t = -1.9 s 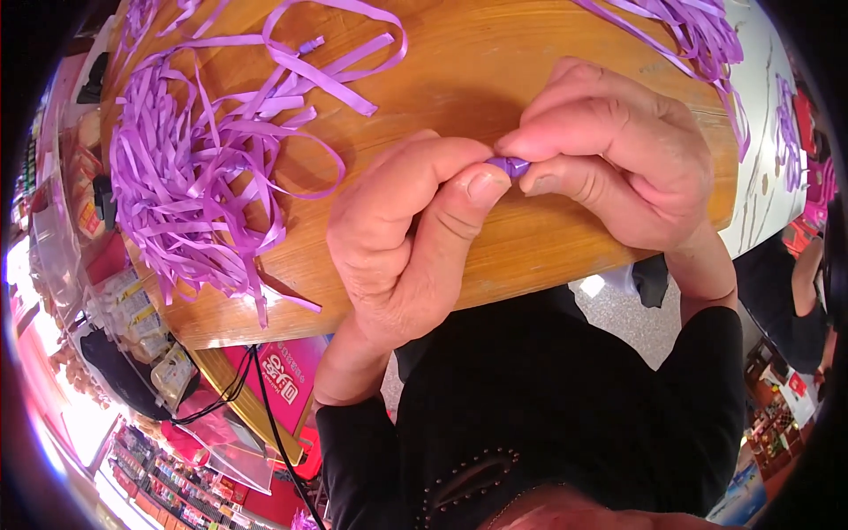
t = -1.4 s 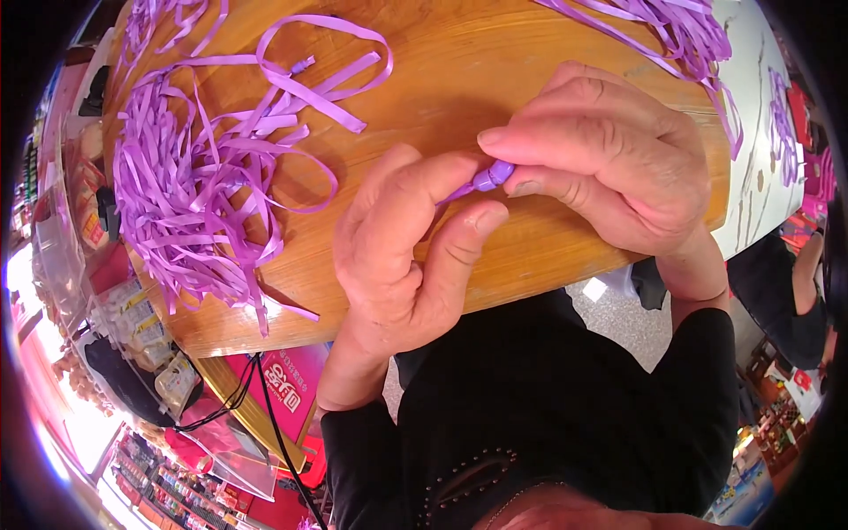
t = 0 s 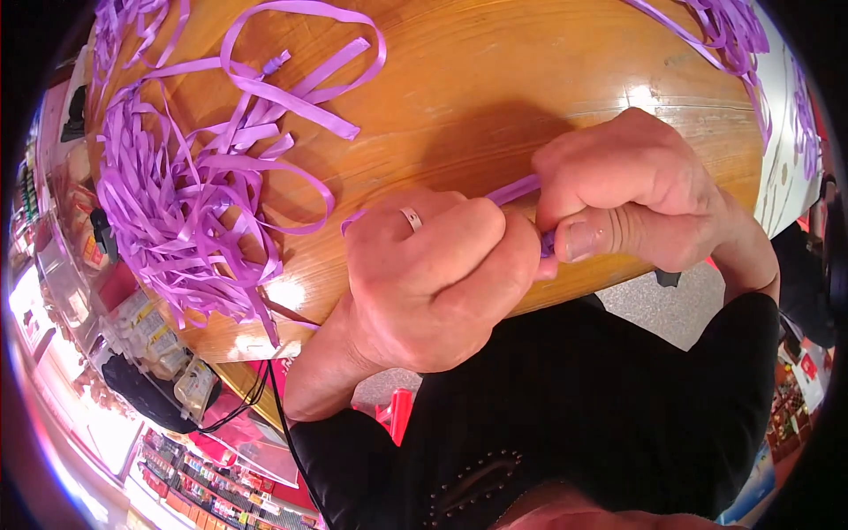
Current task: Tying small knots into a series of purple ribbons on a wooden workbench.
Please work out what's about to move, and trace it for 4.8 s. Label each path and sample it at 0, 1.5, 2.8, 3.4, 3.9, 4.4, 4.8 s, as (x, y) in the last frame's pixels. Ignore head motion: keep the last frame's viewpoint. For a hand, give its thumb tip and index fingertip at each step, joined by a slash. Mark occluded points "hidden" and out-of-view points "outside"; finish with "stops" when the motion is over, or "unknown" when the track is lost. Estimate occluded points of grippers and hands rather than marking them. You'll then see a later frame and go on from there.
purple ribbon with clasp: (517, 192) (527, 195) (624, 418) (592, 447) (572, 384) (549, 407) (557, 409)
left hand: (518, 241)/(515, 230) (514, 275)/(524, 215) (436, 403)/(446, 373) (567, 433)/(396, 450) (531, 402)/(526, 356) (522, 391)/(518, 404) (540, 395)/(533, 411)
right hand: (558, 271)/(559, 236) (576, 144)/(536, 130) (801, 345)/(808, 325) (597, 442)/(595, 463) (571, 393)/(590, 417) (574, 402)/(576, 428) (577, 403)/(590, 426)

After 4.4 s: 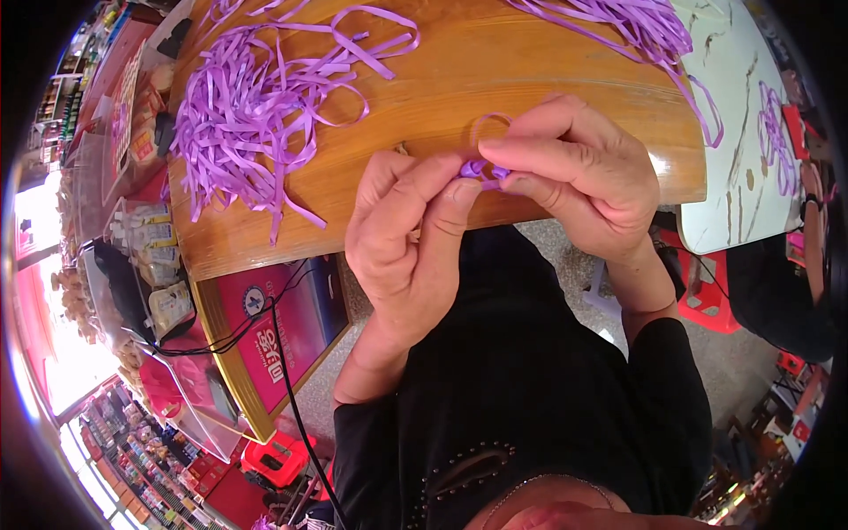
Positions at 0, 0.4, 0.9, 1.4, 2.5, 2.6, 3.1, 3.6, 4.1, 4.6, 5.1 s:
purple ribbon with clasp: (485, 171) (492, 176) (496, 179) (499, 185) (514, 185) (515, 186) (499, 170) (491, 168) (495, 181) (516, 170) (498, 179)
left hand: (468, 182)/(461, 160) (483, 190)/(471, 162) (491, 192)/(479, 166) (496, 197)/(483, 167) (514, 199)/(499, 170) (516, 201)/(501, 171) (522, 252)/(506, 219) (513, 258)/(510, 248) (522, 263)/(524, 255) (494, 181)/(487, 176) (495, 187)/(490, 178)
right hand: (508, 182)/(497, 145) (512, 189)/(512, 155) (512, 194)/(516, 163) (516, 194)/(517, 165) (529, 199)/(516, 148) (532, 201)/(517, 151) (534, 239)/(531, 206) (546, 277)/(551, 237) (552, 262)/(564, 262) (529, 229)/(513, 150) (513, 204)/(501, 149)

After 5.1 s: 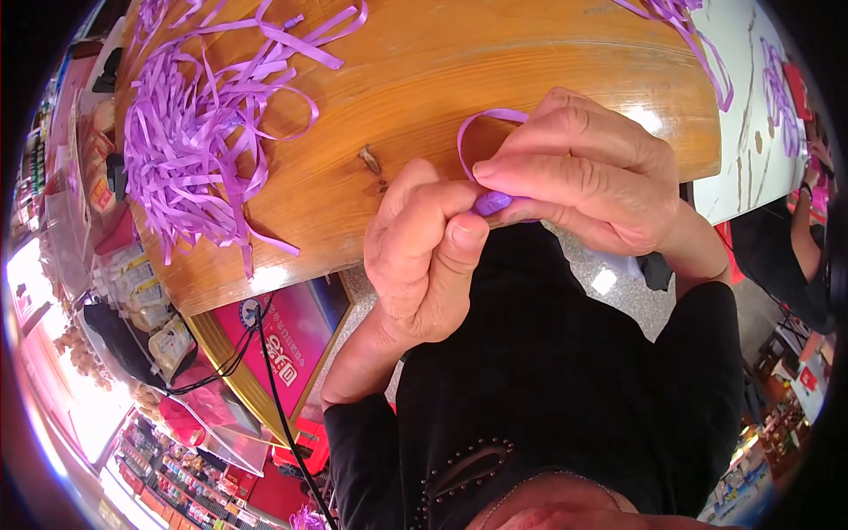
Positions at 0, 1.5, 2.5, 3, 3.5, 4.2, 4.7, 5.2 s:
purple ribbon with clasp: (492, 201) (477, 181) (509, 144) (525, 132) (477, 220) hidden hidden hidden
left hand: (489, 213)/(481, 196) (493, 231)/(490, 213) (408, 150)/(460, 142) (479, 171)/(484, 151) (496, 295)/(479, 186) outside (588, 135)/(607, 115) (596, 161)/(602, 141)
right hand: (512, 227)/(493, 169) (515, 230)/(529, 226) (574, 105)/(555, 110) (585, 133)/(578, 49) (529, 236)/(496, 208) outside outside outside

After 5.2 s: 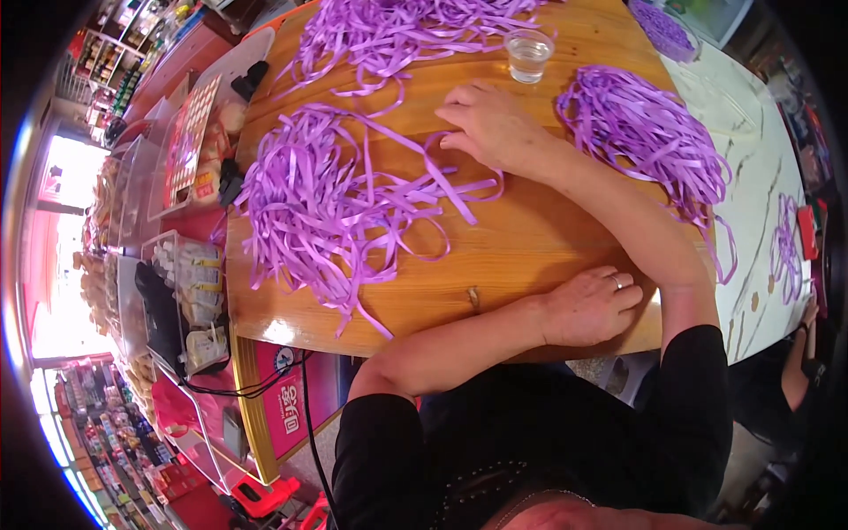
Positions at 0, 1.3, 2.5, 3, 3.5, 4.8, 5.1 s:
purple ribbon with clasp: (440, 176) (635, 272) (605, 232) (629, 246) (627, 244) (611, 205) (580, 204)
left hand: (615, 325)/(622, 311) (644, 268)/(643, 241) (605, 205)/(608, 197) (617, 227)/(624, 204) (621, 244)/(634, 220) (580, 185)/(577, 178) (628, 233)/(638, 213)
right hand: (450, 140)/(449, 124) (747, 258)/(736, 241) (627, 242)/(636, 216) (634, 248)/(641, 245) (637, 248)/(641, 245) (659, 256)/(654, 244) (632, 253)/(632, 239)

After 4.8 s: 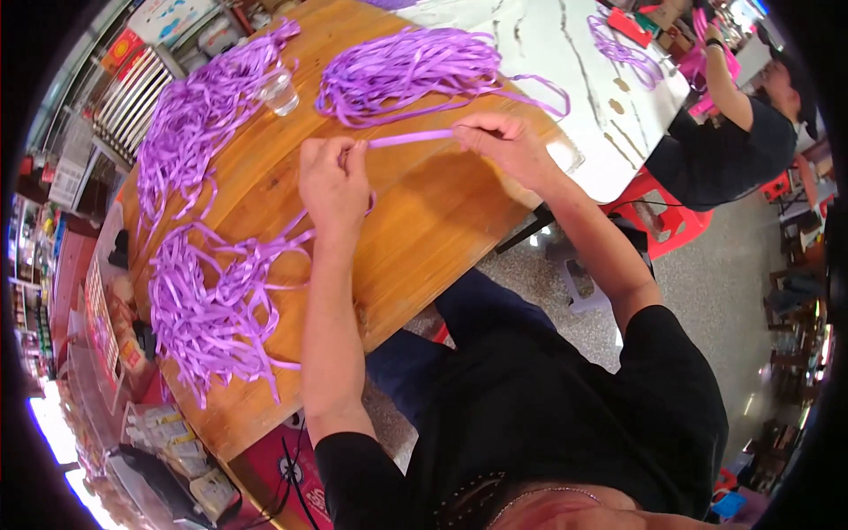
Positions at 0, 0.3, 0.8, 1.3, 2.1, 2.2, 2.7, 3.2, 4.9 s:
purple ribbon with clasp: (391, 140) (354, 157) (387, 142) (341, 175) (330, 171) (331, 171) (356, 176) (355, 178) (367, 201)
left hand: (354, 147)/(347, 144) (403, 141)/(399, 123) (387, 145)/(385, 140) (303, 144)/(305, 145) (276, 146)/(280, 147) (275, 147)/(279, 148) (281, 152)/(289, 150) (297, 152)/(300, 153) (358, 159)/(359, 154)
right hand: (457, 137)/(448, 134) (423, 153)/(410, 143) (445, 122)/(433, 113) (370, 91)/(360, 86) (281, 83)/(286, 77) (278, 81)/(284, 73) (298, 155)/(291, 147) (344, 129)/(342, 125) (395, 141)/(383, 133)

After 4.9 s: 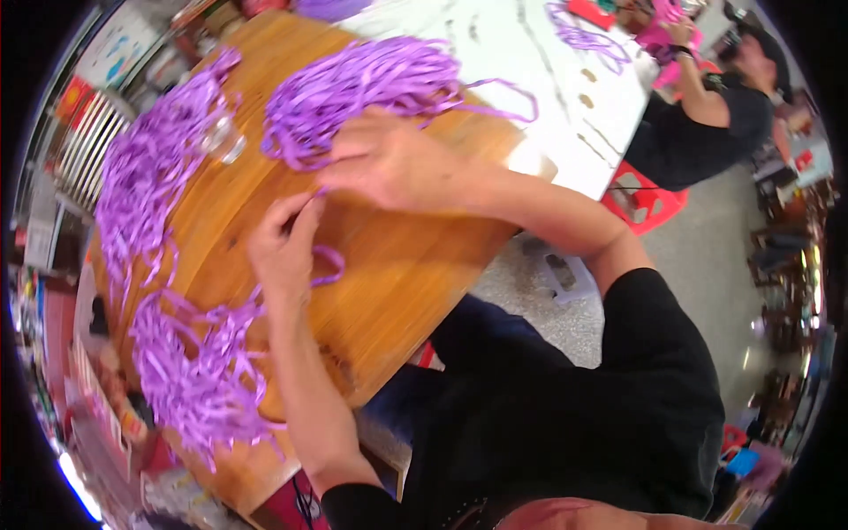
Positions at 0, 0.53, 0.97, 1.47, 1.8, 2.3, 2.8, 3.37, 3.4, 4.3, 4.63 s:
purple ribbon with clasp: (331, 256) (335, 253) (350, 249) (351, 251) (340, 262) (347, 258) (344, 266) (345, 262) (345, 263) (346, 253) (344, 247)
left hand: (315, 207)/(315, 200) (318, 210)/(315, 207) (288, 205)/(288, 196) (304, 199)/(302, 187) (309, 207)/(307, 200) (306, 204)/(309, 201) (308, 215)/(309, 213) (313, 201)/(310, 201) (311, 200)/(308, 200) (307, 202)/(310, 200) (315, 195)/(314, 192)
right hand: (352, 186)/(337, 180) (352, 224)/(351, 219) (313, 193)/(298, 189) (322, 199)/(314, 194) (330, 210)/(329, 199) (331, 213)/(326, 201) (337, 219)/(344, 212) (332, 212)/(336, 200) (329, 214)/(332, 200) (319, 187)/(315, 187) (337, 182)/(320, 160)

